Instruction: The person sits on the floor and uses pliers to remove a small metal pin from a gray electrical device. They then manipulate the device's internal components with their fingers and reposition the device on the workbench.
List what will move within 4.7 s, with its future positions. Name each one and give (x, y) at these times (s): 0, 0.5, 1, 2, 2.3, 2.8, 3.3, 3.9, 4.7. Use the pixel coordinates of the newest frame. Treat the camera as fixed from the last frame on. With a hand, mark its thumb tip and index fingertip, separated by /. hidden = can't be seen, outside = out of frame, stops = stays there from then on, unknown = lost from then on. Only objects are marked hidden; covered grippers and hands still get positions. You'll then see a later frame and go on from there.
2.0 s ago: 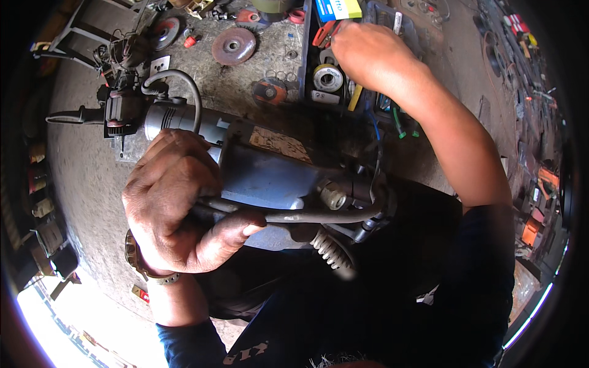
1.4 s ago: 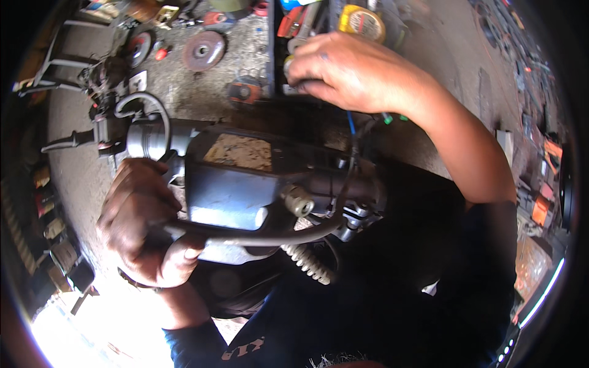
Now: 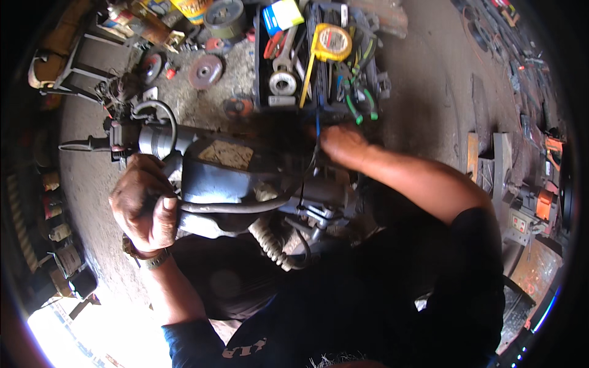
gray power tool housing with handle and cord: (232, 184) (231, 176) (231, 174) (209, 172) (201, 172) (196, 182) (206, 173) (196, 169) (224, 165)
left hand: (178, 196)/(167, 190) (182, 179)/(165, 183) (180, 173)/(163, 178) (193, 177)/(171, 178) (199, 173)/(173, 174) (192, 171)/(176, 173) (198, 179)/(178, 175) (203, 169)/(181, 167) (162, 123)/(165, 114)
right hand: (328, 144)/(307, 133) (304, 143)/(289, 133) (314, 142)/(308, 134) outside outside (306, 259)/(269, 174) (273, 225)/(258, 189) (273, 217)/(263, 179) (273, 189)/(277, 155)

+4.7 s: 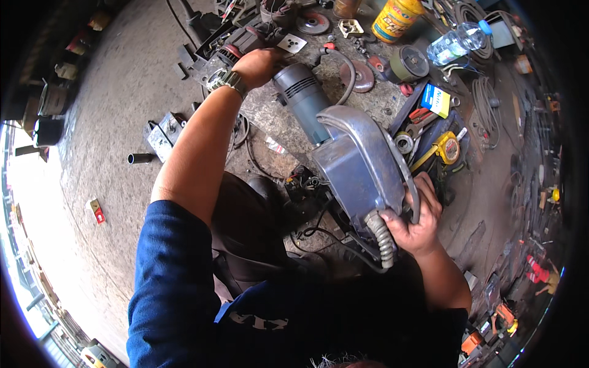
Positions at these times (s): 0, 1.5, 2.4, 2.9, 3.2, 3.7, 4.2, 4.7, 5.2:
gray power tool housing with handle and cord: (352, 166) (371, 142) (382, 153) (379, 155) (380, 157) (381, 159) stops
thin flat metal strip: hidden (329, 55) (375, 101) (394, 95) (403, 103) (404, 108) (405, 110) (406, 110) (414, 108)
left hand: (280, 68)/(287, 63) (336, 74)/(328, 34) (380, 108)/(380, 98) (394, 94)/(390, 85) (400, 108)/(396, 97) (400, 113)/(394, 104) (401, 116)/(399, 107) (400, 120)/(406, 108) (402, 129)/(414, 115)
right hand: (378, 213)/(401, 196) (425, 160)/(422, 148) (432, 170)/(434, 153) (432, 174)/(437, 152) (432, 177)/(437, 155) (431, 179)/(437, 158) (431, 182)/(436, 161) stops

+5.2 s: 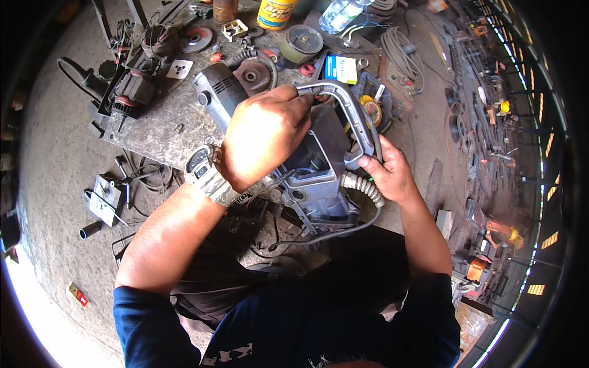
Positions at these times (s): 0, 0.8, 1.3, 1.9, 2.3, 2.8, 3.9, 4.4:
thin flat metal strip: (310, 93) (309, 97) (308, 97) (307, 96) (331, 113) (394, 56) (362, 85) (361, 86)
left hand: (304, 120)/(312, 100) (303, 115)/(310, 98) (302, 112)/(308, 96) (303, 107)/(301, 99) (328, 131)/(324, 124) (316, 80)/(326, 67) (325, 97)/(328, 96) (323, 97)/(328, 95)
right hand: (357, 159)/(355, 135) (358, 160)/(354, 144) (358, 159)/(355, 145) (378, 129)/(386, 101) (337, 128)/(336, 114) (371, 75)/(362, 55) (352, 88)/(353, 82) (350, 90)/(351, 87)

